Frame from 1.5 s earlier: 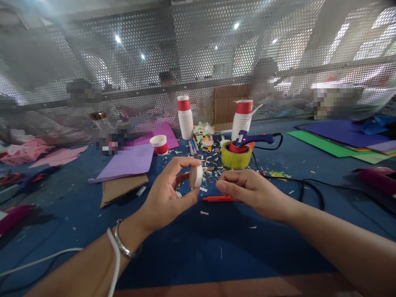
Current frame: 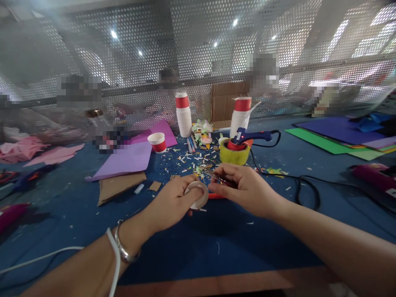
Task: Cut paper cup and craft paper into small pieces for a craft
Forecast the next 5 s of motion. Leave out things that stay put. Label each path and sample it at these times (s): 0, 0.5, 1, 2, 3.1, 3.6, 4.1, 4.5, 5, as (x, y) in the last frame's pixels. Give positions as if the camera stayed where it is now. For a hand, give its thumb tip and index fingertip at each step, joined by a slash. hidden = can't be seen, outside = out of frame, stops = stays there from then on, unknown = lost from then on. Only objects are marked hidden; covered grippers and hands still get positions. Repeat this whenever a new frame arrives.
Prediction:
white paper cup bottom: (197, 195) (199, 204) (200, 202) (200, 192) (199, 195) (198, 192) (198, 188) (199, 188) (192, 180)
small metal snips: (220, 179) (214, 186) (218, 182) (219, 187) (217, 186) (215, 171) (212, 175) (212, 175) (212, 171)
left hand: (207, 187)/(206, 199) (212, 199)/(208, 206) (215, 199)/(209, 207) (207, 192)/(204, 200) (212, 189)/(207, 201) (211, 187)/(208, 195) (209, 184)/(204, 184) (209, 184)/(204, 185) (202, 180)/(201, 178)
right hand: (206, 186)/(216, 188) (206, 193)/(211, 198) (204, 194)/(215, 195) (211, 193)/(219, 196) (209, 188)/(221, 199) (213, 174)/(227, 189) (207, 179)/(218, 191) (207, 180)/(216, 190) (208, 177)/(218, 185)

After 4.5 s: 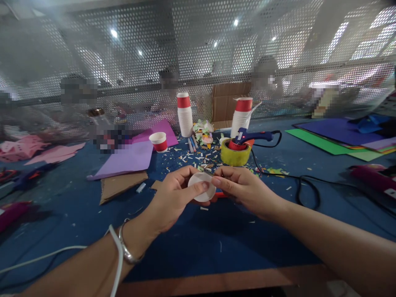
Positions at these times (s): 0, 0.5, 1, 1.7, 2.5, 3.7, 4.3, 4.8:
white paper cup bottom: (202, 186) (194, 178) (198, 181) (199, 185) (200, 186) (198, 194) (199, 194) (204, 190)
small metal snips: (215, 173) (215, 170) (218, 175) (221, 180) stops
left hand: (212, 183)/(207, 184) (205, 178)/(203, 177) (208, 180)/(208, 180) (211, 185)/(208, 185) (211, 188)/(206, 190) (206, 186)/(205, 194) (207, 182)/(206, 192) (208, 186)/(209, 193)
right hand: (210, 178)/(218, 189) (211, 175)/(220, 184) (211, 180)/(217, 187) (212, 186)/(221, 190) (214, 191)/(228, 195) (214, 187)/(226, 195) (215, 185)/(227, 195) (216, 188)/(225, 195)

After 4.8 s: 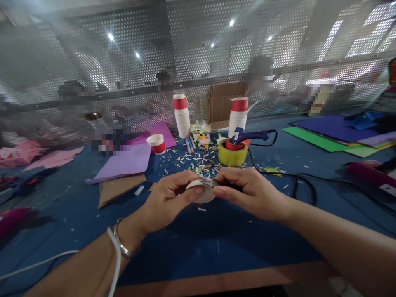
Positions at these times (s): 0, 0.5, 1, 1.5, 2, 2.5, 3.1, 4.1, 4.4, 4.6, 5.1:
white paper cup bottom: (200, 191) (200, 194) (200, 197) (199, 188) (203, 190) (209, 190) (202, 180) (211, 191) (213, 192) (211, 194) (192, 178)
small metal snips: (217, 183) (217, 186) (217, 187) (216, 169) (213, 173) (218, 169) (220, 168) (227, 173) (226, 175) (225, 176) (217, 171)
left hand: (204, 188)/(205, 194) (203, 189)/(201, 200) (203, 190)/(195, 205) (207, 186)/(205, 186) (207, 190)/(204, 175) (201, 175)/(209, 176) (196, 174)/(203, 160) (218, 214)/(209, 181) (223, 218)/(213, 180) (207, 179)/(210, 180) (186, 169)/(197, 161)
right hand: (212, 190)/(221, 196) (211, 193)/(221, 196) (212, 195)/(224, 199) (212, 174)/(222, 184) (209, 177)/(216, 185) (212, 177)/(222, 183) (218, 164)/(223, 181) (211, 185)/(218, 180) (211, 184)/(216, 179) (209, 188)/(216, 183) (211, 174)/(217, 179)

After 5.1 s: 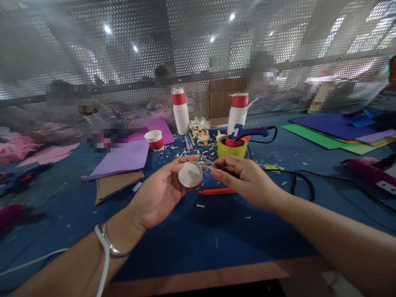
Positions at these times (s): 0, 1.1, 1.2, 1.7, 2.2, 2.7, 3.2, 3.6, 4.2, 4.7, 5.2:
white paper cup bottom: (190, 175) (191, 178) (192, 178) (196, 180) (190, 174) (193, 172) (193, 172) (193, 172) (195, 172) (198, 179) (204, 189)
left hand: (185, 165)/(196, 157) (194, 168)/(201, 164) (196, 168)/(201, 164) (202, 176)/(205, 168) (197, 186)/(200, 163) (192, 185)/(198, 159) (189, 184)/(198, 159) (189, 184)/(197, 159) (197, 185)/(197, 161) (198, 187)/(205, 171) (211, 183)/(213, 194)
right hand: (210, 171)/(216, 176) (210, 176)/(223, 185) (210, 176)/(223, 185) (211, 175)/(225, 185) (210, 172)/(222, 185) (209, 175)/(222, 191) (209, 174)/(222, 191) (209, 174)/(224, 190) (210, 171)/(230, 186) (208, 179)/(221, 179) (206, 182)/(214, 183)

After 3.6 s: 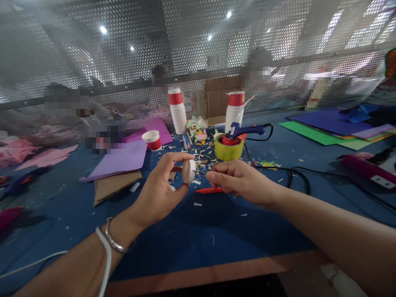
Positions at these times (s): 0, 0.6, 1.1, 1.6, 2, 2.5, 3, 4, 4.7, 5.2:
white paper cup bottom: (189, 172) (191, 172) (194, 178) (199, 188) (199, 192) (196, 196) (197, 199) (195, 184) (196, 186) (196, 187)
small metal snips: hidden (211, 169) (217, 170) (213, 174) (212, 175) (216, 179) (210, 174) (212, 180) stops
left hand: (185, 184)/(193, 159) (193, 184)/(193, 161) (194, 187)/(201, 170) (207, 182)/(209, 193) (206, 183)/(204, 197) (202, 190)/(205, 197) (208, 195)/(205, 203) (200, 187)/(206, 181) (199, 188)/(206, 184) (201, 189)/(206, 189)
right hand: (203, 173)/(220, 189) (205, 170)/(225, 184) (203, 178)/(217, 178) (202, 182)/(210, 182) (200, 185)/(215, 185) (199, 192)/(212, 194) (204, 194)/(216, 193) (204, 189)/(216, 190) (204, 189)/(221, 193) (205, 189)/(223, 192)

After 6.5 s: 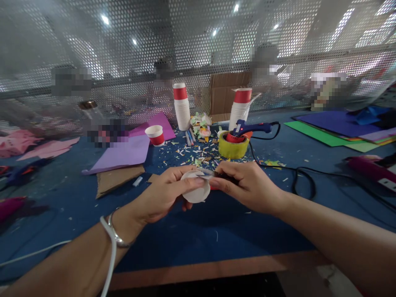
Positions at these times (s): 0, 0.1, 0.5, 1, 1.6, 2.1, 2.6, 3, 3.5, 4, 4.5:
white paper cup bottom: (196, 186) (195, 187) (197, 186) (197, 185) (201, 177) (199, 179) (189, 165) stops
small metal snips: (214, 175) (214, 176) (212, 172) (212, 172) (215, 167) (215, 167) (211, 169) (208, 176) (207, 175) (207, 174) (210, 169)
left hand: (207, 180)/(207, 184) (207, 180)/(207, 184) (206, 175)/(206, 183) (202, 172)/(207, 184) (201, 169)/(208, 174) (194, 159)/(213, 171) (203, 178)/(198, 150) (199, 175)/(201, 156) stops
right hand: (208, 182)/(222, 187) (208, 183)/(222, 189) (210, 177)/(218, 185) (211, 178)/(218, 187) (212, 171)/(223, 181) (212, 171)/(221, 180) (212, 171)/(225, 184) (209, 179)/(225, 191) (209, 178)/(226, 191) (208, 179)/(226, 192) (212, 171)/(231, 186)

